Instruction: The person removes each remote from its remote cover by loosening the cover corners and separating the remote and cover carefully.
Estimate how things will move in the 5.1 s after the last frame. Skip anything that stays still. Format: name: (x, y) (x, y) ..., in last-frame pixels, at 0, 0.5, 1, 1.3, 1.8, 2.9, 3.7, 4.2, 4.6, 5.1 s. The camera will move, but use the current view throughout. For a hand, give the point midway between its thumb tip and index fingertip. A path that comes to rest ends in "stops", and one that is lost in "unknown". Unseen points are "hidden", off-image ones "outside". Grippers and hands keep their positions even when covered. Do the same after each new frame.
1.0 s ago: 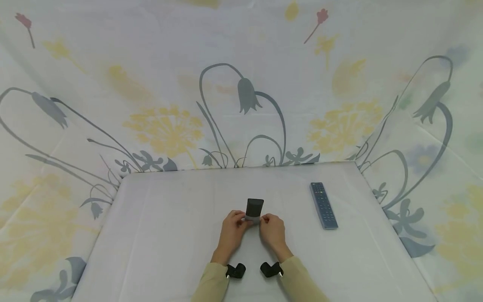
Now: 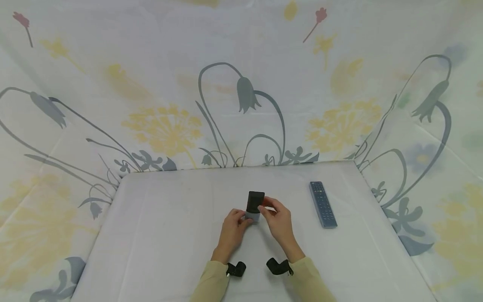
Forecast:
black remote with white label: (254, 206) (266, 208) (270, 208) (267, 207) (270, 207) (271, 209) (272, 208) (274, 213) (271, 213) (272, 210)
left hand: (252, 217) (255, 218) (253, 215) (251, 214) (252, 218) (245, 219) (247, 218) (252, 214) (250, 212) (242, 208)
right hand: (262, 201) (266, 201) (273, 198) (272, 196) (277, 196) (278, 200) (282, 199) (284, 202) (276, 201) (277, 200)

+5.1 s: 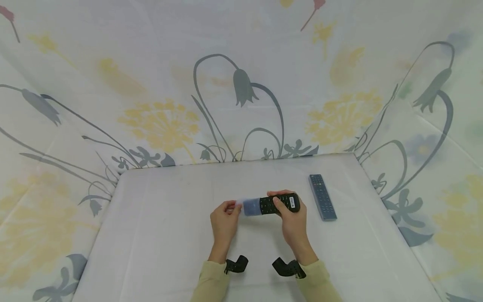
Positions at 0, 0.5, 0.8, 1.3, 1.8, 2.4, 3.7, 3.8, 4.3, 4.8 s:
left hand: (241, 203) (235, 204) (233, 204) (231, 205) (233, 206) (248, 206) (243, 205) (242, 204) (239, 203) (238, 203)
right hand: (276, 195) (278, 195) (277, 196) (277, 198) (275, 199) (277, 197) (271, 200) (270, 200) stops

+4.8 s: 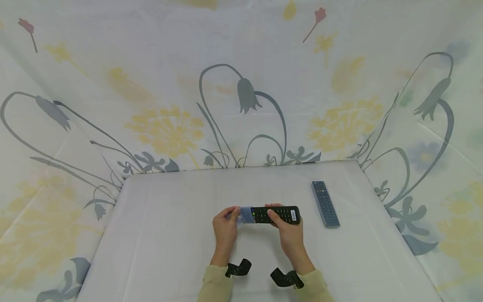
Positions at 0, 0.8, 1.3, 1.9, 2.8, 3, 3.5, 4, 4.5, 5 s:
short translucent remote cover: (244, 216) (244, 214) (245, 209) (242, 210) (246, 223) (248, 222) (252, 229) stops
left hand: (241, 208) (243, 210) (253, 215) (247, 215) (249, 214) (255, 218) (255, 223) (252, 222) stops
right hand: (271, 207) (280, 204) (282, 202) (276, 204) (278, 207) (276, 204) (276, 204) (279, 205) stops

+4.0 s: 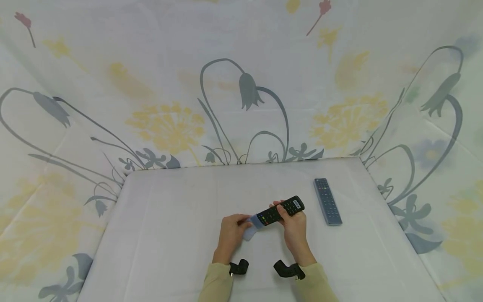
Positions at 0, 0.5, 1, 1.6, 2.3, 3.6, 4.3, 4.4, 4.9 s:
black remote with white label: (276, 213) (276, 213) (277, 213) (277, 213) hidden (285, 222) (266, 223) (262, 224) (250, 227)
short translucent remote cover: (252, 226) (252, 227) (251, 227) (251, 227) (244, 224) (226, 219) (223, 216) (222, 215) (207, 214)
left hand: (253, 220) (253, 220) (252, 220) (251, 221) (241, 219) (224, 213) (221, 210) (219, 209) (204, 207)

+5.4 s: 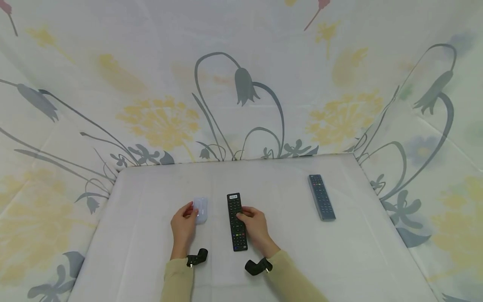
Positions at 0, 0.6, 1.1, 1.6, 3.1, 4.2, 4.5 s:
black remote with white label: (237, 221) (222, 216) (216, 212) stops
right hand: (241, 210) (228, 207) (223, 203) (221, 205) (302, 200) (324, 203) (324, 203)

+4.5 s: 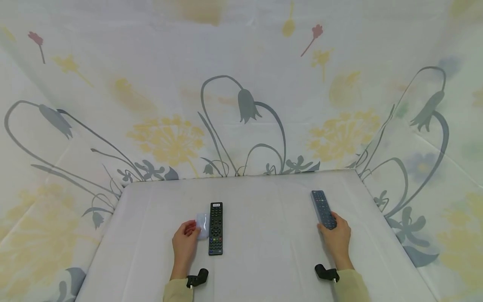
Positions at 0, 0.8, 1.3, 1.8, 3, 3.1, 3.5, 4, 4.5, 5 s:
remote in full bluish cover: (325, 211) (319, 212) (306, 214) (289, 216) (258, 227) (258, 227) (258, 231) (259, 227) (265, 226) (262, 224)
left hand: (199, 223) (198, 221) (198, 219) (211, 215) (246, 216) (246, 217) (245, 219) (242, 221) (249, 225) (253, 228)
right hand: (327, 218) (323, 219) (311, 222) (295, 223) (272, 233) (272, 233) (269, 235) (274, 229) (274, 225) (270, 221)

